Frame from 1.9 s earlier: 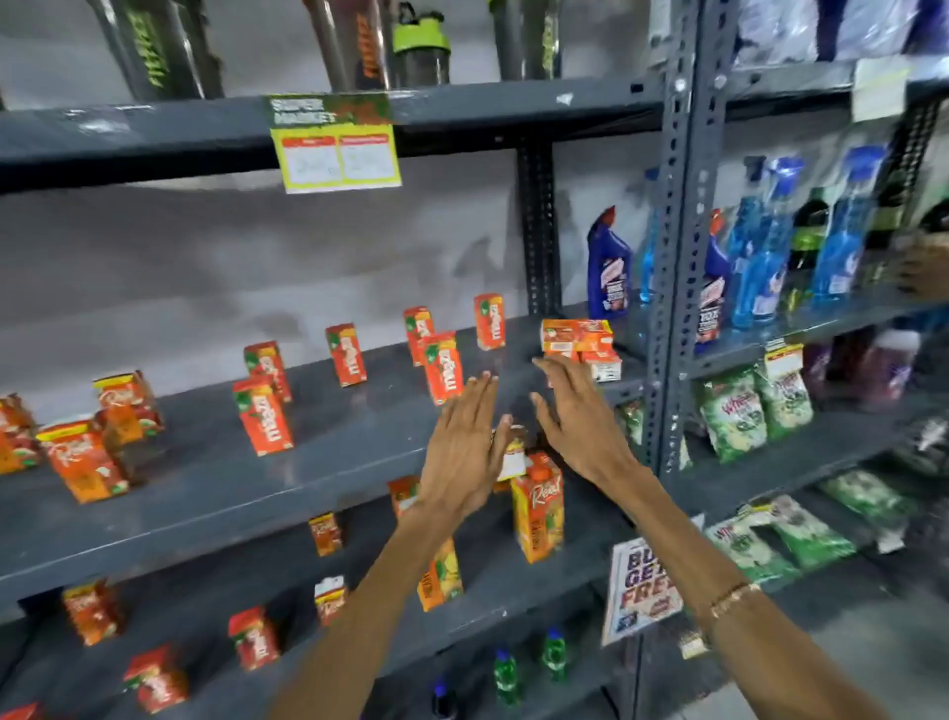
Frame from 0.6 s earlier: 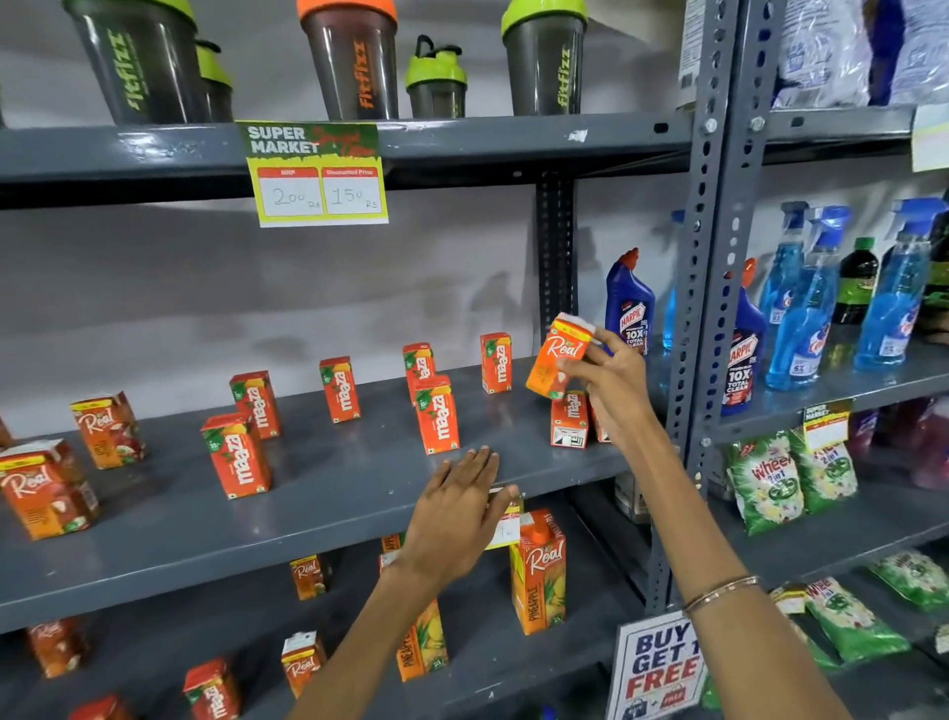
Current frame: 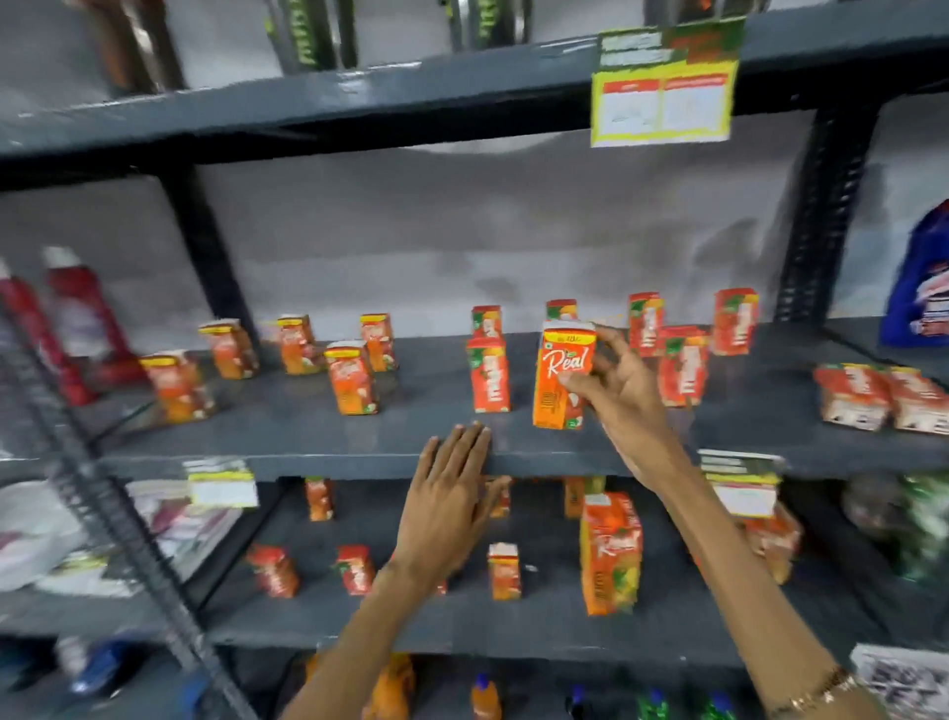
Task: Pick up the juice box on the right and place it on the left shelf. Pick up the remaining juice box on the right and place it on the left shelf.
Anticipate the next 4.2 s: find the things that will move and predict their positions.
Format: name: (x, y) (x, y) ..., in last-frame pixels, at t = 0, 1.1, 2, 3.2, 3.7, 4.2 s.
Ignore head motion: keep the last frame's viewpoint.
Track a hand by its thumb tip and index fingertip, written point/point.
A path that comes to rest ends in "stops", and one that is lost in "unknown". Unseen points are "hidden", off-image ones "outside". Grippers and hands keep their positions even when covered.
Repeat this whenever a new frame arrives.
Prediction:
orange Real juice box: (562, 377) (260, 380) stops
red Maaza juice box: (853, 396) (853, 396) (853, 396) (796, 385) (769, 385) (574, 369)
left hand: (503, 475)/(486, 437) (248, 472)/(247, 439) (357, 478)/(360, 439) (643, 447)/(612, 423) (596, 459)/(560, 428) (578, 460)/(544, 429)
right hand: (561, 375)/(577, 334) (253, 385)/(277, 350) (356, 428)/(361, 414) (767, 377)/(815, 392) (736, 415)/(797, 386) (554, 394)/(599, 365)

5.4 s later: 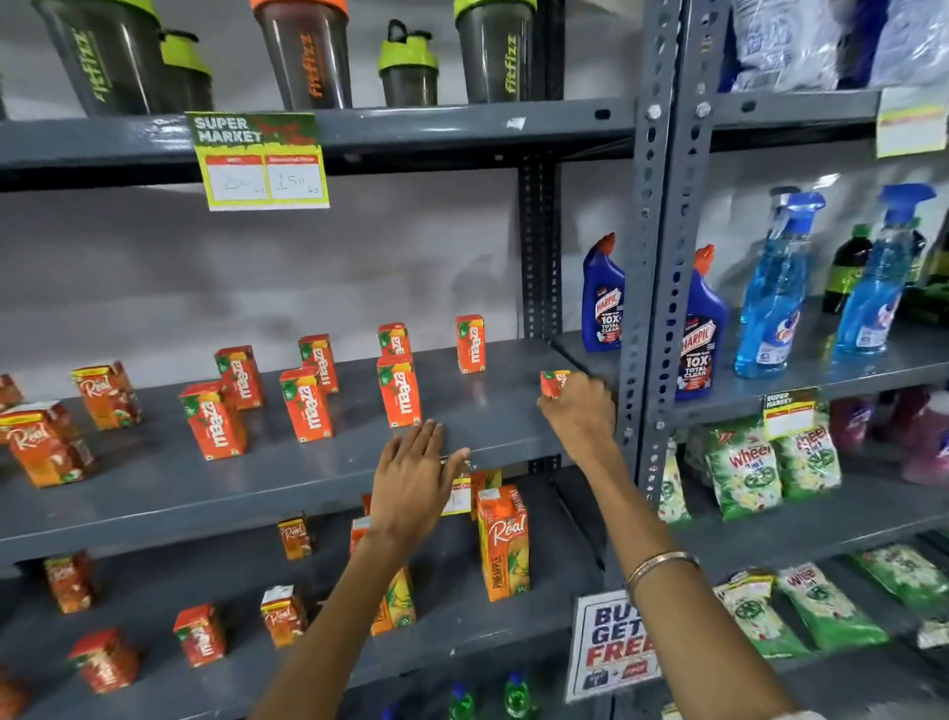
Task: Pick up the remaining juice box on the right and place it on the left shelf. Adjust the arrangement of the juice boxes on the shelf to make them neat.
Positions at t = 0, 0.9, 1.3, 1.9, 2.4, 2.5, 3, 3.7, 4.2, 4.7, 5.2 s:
red Maaza juice box: (556, 386) (486, 374) stops
left hand: (462, 451)/(438, 426) (458, 436)/(454, 422) (462, 360)/(491, 371) (456, 363)/(485, 370) (359, 404)/(372, 393) (352, 398)/(359, 389) (361, 375)/(407, 393) (287, 401)/(312, 390) (262, 398)/(313, 406) (259, 397)/(308, 401) (63, 452)/(95, 432)
right hand: (544, 401)/(563, 405) (475, 400)/(504, 377) (482, 397)/(480, 378) (478, 396)/(477, 375) (447, 414)/(446, 371) (419, 409)/(431, 367) (394, 410)/(398, 386) (398, 419)/(404, 374) (292, 423)/(296, 414) (295, 431)/(305, 412) (157, 477)/(144, 430)

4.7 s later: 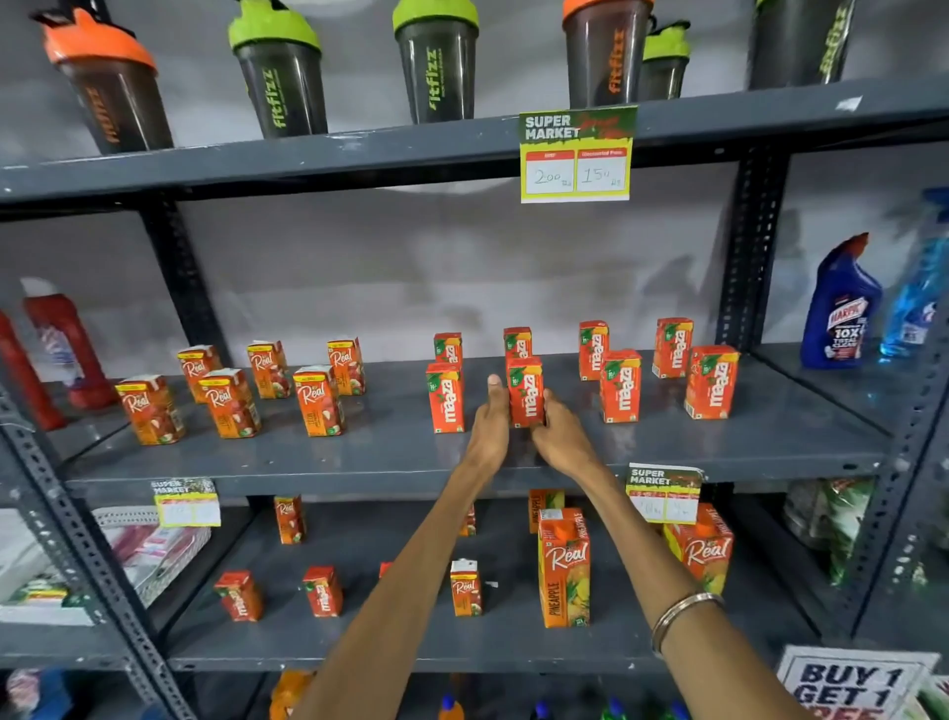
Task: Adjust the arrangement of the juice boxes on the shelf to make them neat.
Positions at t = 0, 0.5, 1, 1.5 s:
left hand: (496, 379)/(527, 388) (369, 408)/(385, 394) (156, 394)/(197, 383) (144, 388)/(221, 399)
right hand: (518, 415)/(521, 399) (426, 440)/(421, 398) (230, 416)/(250, 393) (214, 422)/(223, 417)

